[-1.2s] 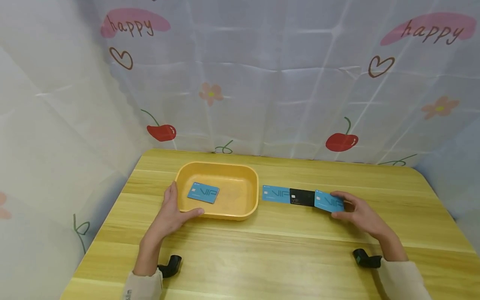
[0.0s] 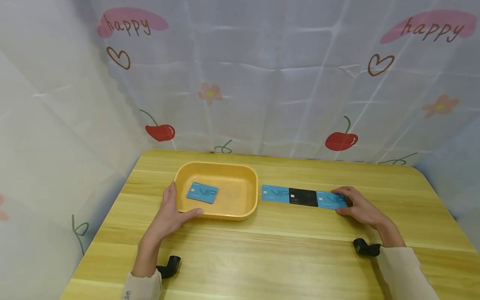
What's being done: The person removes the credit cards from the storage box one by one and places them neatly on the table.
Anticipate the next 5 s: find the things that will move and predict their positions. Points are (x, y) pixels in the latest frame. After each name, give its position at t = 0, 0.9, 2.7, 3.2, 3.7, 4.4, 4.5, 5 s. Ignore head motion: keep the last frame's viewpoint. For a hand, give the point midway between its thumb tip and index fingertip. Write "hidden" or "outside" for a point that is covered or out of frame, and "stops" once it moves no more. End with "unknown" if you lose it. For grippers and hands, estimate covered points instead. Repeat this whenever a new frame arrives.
right hand: (335, 201) (335, 201) (333, 191) (305, 184) (271, 189) (232, 189) (227, 188) (215, 186)

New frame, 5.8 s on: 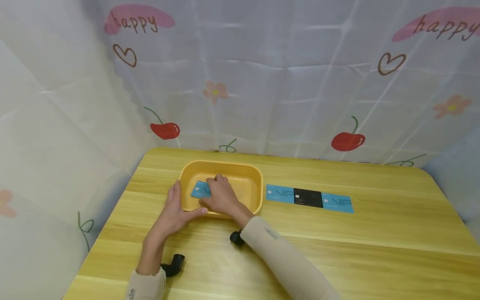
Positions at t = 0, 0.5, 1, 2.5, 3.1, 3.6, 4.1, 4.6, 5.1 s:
light blue VIP card: (205, 191) (205, 191) (205, 192) (203, 186) (206, 186) (217, 194) (234, 205) (256, 206) (269, 211)
right hand: (205, 191) (209, 195) (211, 196) (206, 186) (211, 187) (223, 196) (238, 206) (260, 207) (273, 212)

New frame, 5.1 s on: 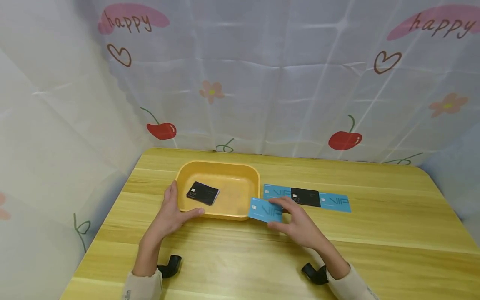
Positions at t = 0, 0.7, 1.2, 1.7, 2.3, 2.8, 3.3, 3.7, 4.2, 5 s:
light blue VIP card: (265, 211) (277, 215) (276, 218) (277, 213) stops
right hand: (270, 212) (280, 216) (279, 219) (280, 213) (283, 207) (284, 207) (283, 206) (281, 202) (266, 192) (220, 192)

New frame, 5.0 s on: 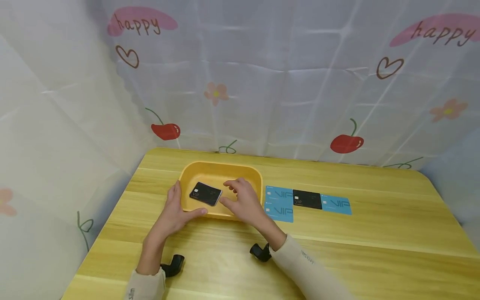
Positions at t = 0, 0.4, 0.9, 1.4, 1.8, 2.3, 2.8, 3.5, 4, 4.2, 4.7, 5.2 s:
right hand: (223, 193) (211, 191) (203, 193) (205, 194) (208, 195) (208, 194) (208, 194) (208, 195) (206, 191) (206, 191) (206, 187) (211, 188)

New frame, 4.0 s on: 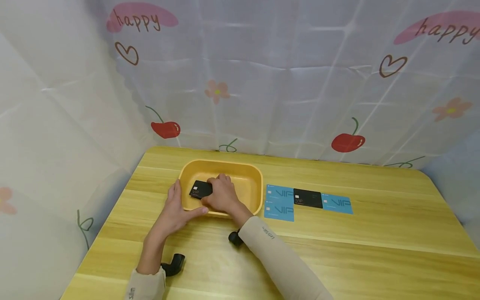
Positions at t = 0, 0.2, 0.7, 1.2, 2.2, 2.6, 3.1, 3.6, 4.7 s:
black VIP card: (204, 190) (205, 190) (204, 186) (210, 187) (240, 199) (254, 204) (268, 213) (297, 219) (313, 219)
right hand: (207, 190) (207, 190) (206, 186) (212, 187) (240, 200) (253, 204) (269, 213) (296, 219) (313, 219)

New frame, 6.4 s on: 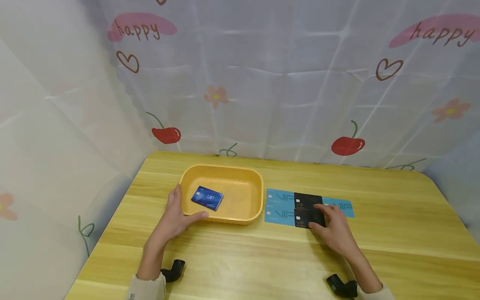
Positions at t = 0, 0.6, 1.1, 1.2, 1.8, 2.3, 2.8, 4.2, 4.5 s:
right hand: (314, 214) (308, 202) (276, 201) (271, 201) (245, 201) (228, 199) (217, 197) (206, 200) (207, 199)

